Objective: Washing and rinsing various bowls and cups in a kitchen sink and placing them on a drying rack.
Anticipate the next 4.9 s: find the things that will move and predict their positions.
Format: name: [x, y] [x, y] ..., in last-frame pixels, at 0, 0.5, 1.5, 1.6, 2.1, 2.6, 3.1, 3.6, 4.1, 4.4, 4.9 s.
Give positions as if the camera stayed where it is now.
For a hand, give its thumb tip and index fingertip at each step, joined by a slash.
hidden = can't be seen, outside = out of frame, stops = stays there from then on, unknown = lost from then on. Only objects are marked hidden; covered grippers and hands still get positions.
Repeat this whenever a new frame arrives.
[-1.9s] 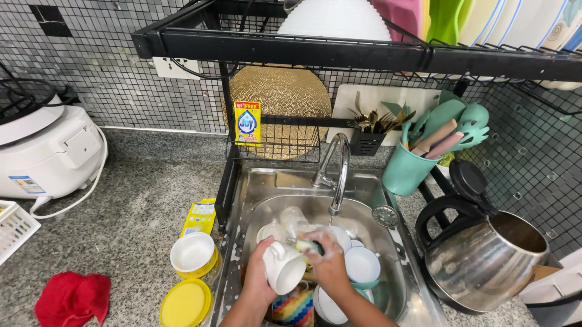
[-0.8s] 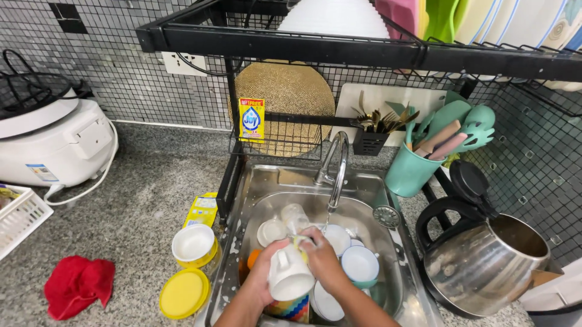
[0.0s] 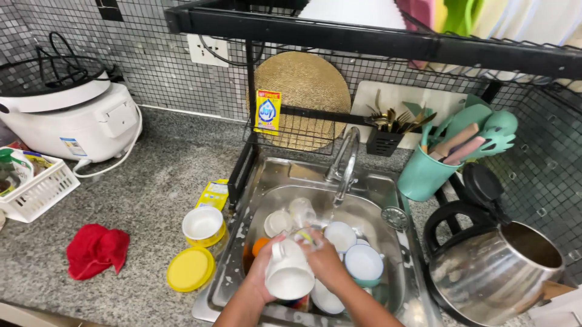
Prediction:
white ceramic mug: [289, 271] [216, 223] [238, 211] [258, 222] [328, 241] [347, 250] [338, 244] [333, 239] [328, 232] [322, 232] [310, 228]
yellow and green sponge: [306, 239] [263, 226] [201, 234] stops
left hand: [281, 233]/[299, 240] [191, 209]/[216, 206] [216, 198]/[240, 198] [241, 206]/[264, 207] [315, 223]/[335, 228] [333, 218]/[338, 226] [331, 214]/[344, 224] [324, 215]/[338, 214] [325, 227]/[329, 207] [316, 219]/[314, 211] [300, 213]/[311, 215]
right hand: [299, 241]/[299, 232] [254, 227]/[262, 212] [275, 230]/[278, 218] [297, 227]/[293, 220] [335, 232]/[330, 227] [345, 240]/[344, 235] [342, 232]/[340, 225] [336, 228]/[331, 213] [339, 214]/[325, 214] [331, 211]/[320, 215] [317, 215]/[312, 204]

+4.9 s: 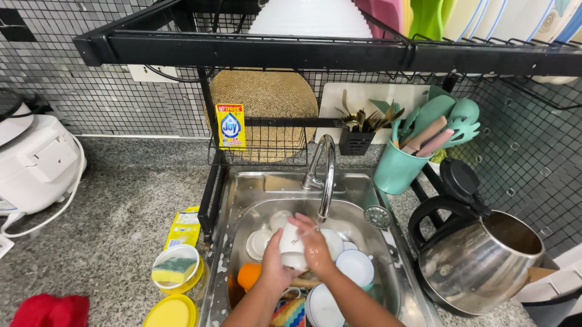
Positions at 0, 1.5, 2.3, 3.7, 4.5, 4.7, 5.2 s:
white ceramic mug: [293, 246] [310, 249] [322, 251] [300, 247] [308, 257] [304, 255] [301, 249]
left hand: [280, 231]/[292, 231] [295, 231]/[314, 230] [303, 233]/[324, 232] [283, 235]/[308, 235] [295, 239]/[312, 244] [291, 239]/[309, 245] [288, 236]/[306, 238]
right hand: [298, 232]/[291, 220] [315, 225]/[309, 228] [317, 242]/[322, 226] [306, 276]/[297, 261] [301, 267]/[298, 261] [297, 252]/[298, 255] [306, 255]/[303, 255]

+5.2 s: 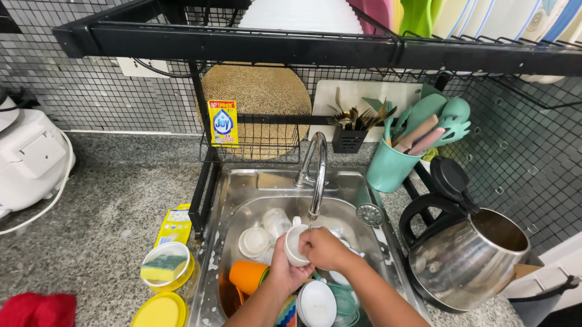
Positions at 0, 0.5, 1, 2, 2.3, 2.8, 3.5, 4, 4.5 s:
white ceramic mug: [297, 245] [309, 254] [301, 243] hidden hidden [296, 238] [306, 239] [302, 238] [307, 241]
left hand: [285, 232]/[303, 234] [297, 235]/[314, 243] [294, 236]/[313, 235] [301, 242]/[304, 249] [300, 240]/[308, 245] [285, 228]/[308, 225] [292, 229]/[311, 230] [291, 230]/[310, 229] [298, 232]/[312, 233]
right hand: [303, 251]/[300, 251] [299, 256]/[295, 257] [300, 268]/[299, 259] [310, 287]/[309, 283] [312, 277]/[313, 267] [302, 258]/[297, 243] [301, 267]/[300, 253] [299, 263]/[299, 251] [307, 254]/[309, 238]

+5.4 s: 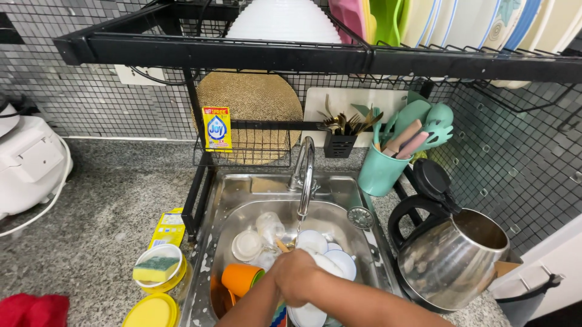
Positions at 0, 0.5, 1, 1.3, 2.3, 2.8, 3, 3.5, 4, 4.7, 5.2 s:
white ceramic mug: [325, 266] [295, 239] [307, 245] [306, 238] [307, 246] [312, 247] [309, 243] [298, 246] [284, 242] [254, 238] [270, 242]
left hand: [298, 241]/[311, 244] [280, 232]/[298, 232] [283, 227]/[290, 228] [287, 227]/[298, 228] [297, 228]/[302, 229] [315, 238]/[304, 232] [308, 234]/[299, 230] [276, 230]/[284, 230] [257, 252]/[256, 218] [222, 267]/[234, 222] [236, 264]/[238, 216]
right hand: [292, 292]/[292, 282] [292, 244]/[298, 236] [319, 230]/[309, 230] [318, 231]/[305, 225] [313, 227]/[301, 227] [314, 255]/[315, 233] [312, 256]/[317, 238] [292, 265]/[313, 228] [273, 248]/[294, 228] [242, 243]/[278, 226] [281, 232]/[279, 245]

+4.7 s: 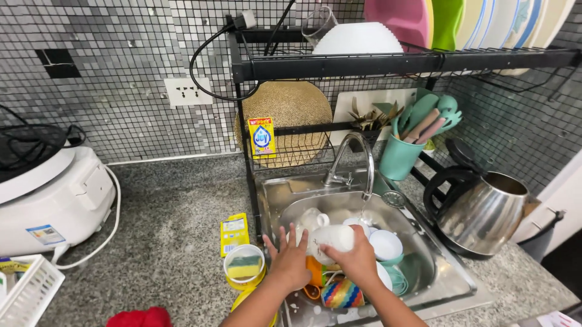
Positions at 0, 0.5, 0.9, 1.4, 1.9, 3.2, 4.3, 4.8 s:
white ceramic mug: [330, 243] [343, 244] [350, 251] [380, 194] [396, 33] [275, 40] [277, 50] [272, 46]
left hand: [304, 275]/[302, 232] [316, 269]/[304, 226] [333, 245]/[331, 217] [351, 190]/[357, 171] [346, 17]/[352, 15] [267, 60]/[261, 44] [250, 63]/[266, 17] [251, 42]/[266, 19]
right hand: [322, 248]/[348, 229] [354, 233]/[350, 245] [351, 249]/[353, 238] [384, 219]/[395, 163] [399, 77]/outside [272, 46]/[275, 7] [274, 52]/[280, 15] [286, 39]/[282, 25]

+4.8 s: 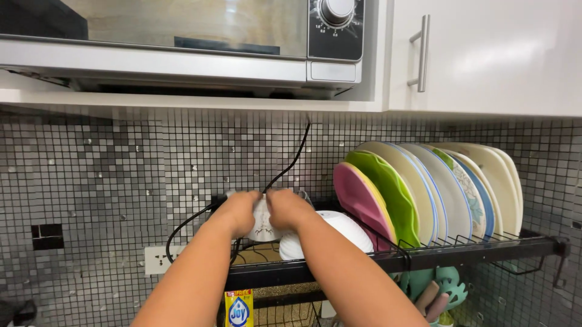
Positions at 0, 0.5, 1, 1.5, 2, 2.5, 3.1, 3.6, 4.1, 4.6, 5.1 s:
white ceramic mug: [263, 219] [264, 208] [267, 207] [266, 206] [266, 204] [268, 206] [273, 210] [273, 210] [273, 210] hidden hidden
left hand: [244, 217]/[259, 197] [249, 237]/[263, 198] [252, 246]/[260, 203] [259, 255]/[262, 210] [267, 255]/[262, 205] [257, 227]/[264, 199] [282, 241]/[263, 205] outside/[288, 287] outside outside outside
right hand: [275, 214]/[272, 202] [272, 226]/[269, 221] [277, 228]/[276, 225] [279, 228]/[273, 225] [280, 229]/[277, 223] [278, 217]/[275, 208] [291, 248]/[297, 221] outside/[303, 300] outside outside outside

